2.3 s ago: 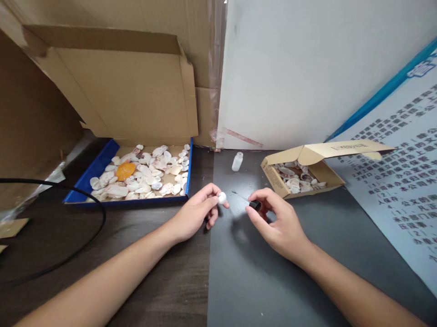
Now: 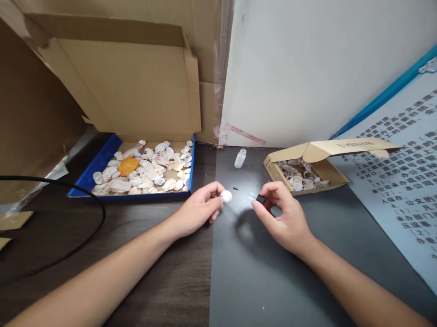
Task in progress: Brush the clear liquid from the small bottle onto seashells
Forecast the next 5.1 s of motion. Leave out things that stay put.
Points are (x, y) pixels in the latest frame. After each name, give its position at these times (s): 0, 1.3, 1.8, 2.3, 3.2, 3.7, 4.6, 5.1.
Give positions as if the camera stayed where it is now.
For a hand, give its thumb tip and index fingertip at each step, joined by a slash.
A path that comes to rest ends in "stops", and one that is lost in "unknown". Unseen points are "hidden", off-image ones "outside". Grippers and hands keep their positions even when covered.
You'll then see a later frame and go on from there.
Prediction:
black bottle cap with brush: (255, 197) (252, 205) stops
left hand: (231, 197)/(223, 200) (230, 201)/(224, 203) (230, 202)/(224, 204) (229, 202)/(226, 203) (226, 205)/(225, 204) stops
right hand: (253, 203)/(261, 200) (251, 211)/(257, 207) (253, 209)/(258, 204) (250, 209)/(254, 205) (251, 213)/(254, 207) (251, 209)/(256, 205) (251, 210)/(253, 206) (251, 210)/(251, 203)

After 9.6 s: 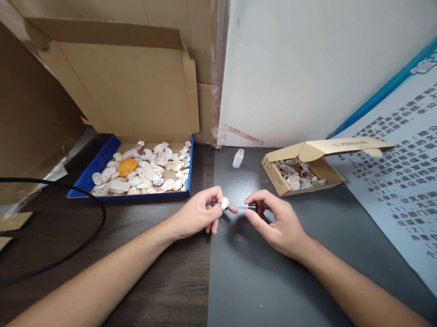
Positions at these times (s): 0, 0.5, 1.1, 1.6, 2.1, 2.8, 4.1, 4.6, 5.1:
left hand: (229, 209)/(221, 206) (226, 212)/(222, 207) (229, 209)/(223, 208) (232, 206)/(225, 207) (230, 211)/(224, 208) (220, 218)/(218, 214) (229, 213)/(223, 211) (233, 209)/(225, 209) (233, 206)/(224, 206)
right hand: (246, 211)/(246, 207) (248, 210)/(248, 206) (246, 211)/(246, 206) (248, 210)/(249, 206) (246, 211)/(247, 207) (247, 211)/(247, 209) (253, 209)/(252, 206) (254, 206)/(252, 205) (253, 202)/(253, 202)

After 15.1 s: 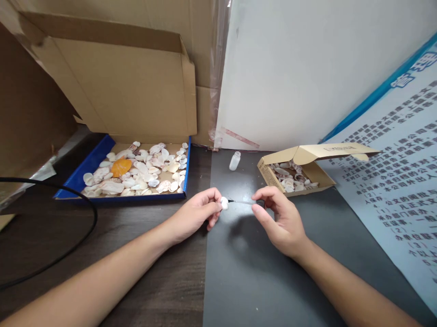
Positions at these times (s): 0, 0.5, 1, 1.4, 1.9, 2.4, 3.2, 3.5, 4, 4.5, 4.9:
left hand: (226, 205)/(219, 208) (227, 205)/(221, 207) (225, 207)/(220, 207) (226, 206)/(222, 207) (225, 205)/(222, 207) (224, 202)/(221, 206) (225, 201)/(221, 204) (225, 202)/(221, 205) (224, 202)/(221, 204) (223, 201)/(223, 201) (223, 202)/(225, 201)
right hand: (251, 206)/(252, 204) (249, 206)/(251, 202) (248, 210)/(249, 205) (249, 206)/(250, 202) (247, 211)/(244, 210) (249, 211)/(246, 209) (249, 209)/(249, 204) stops

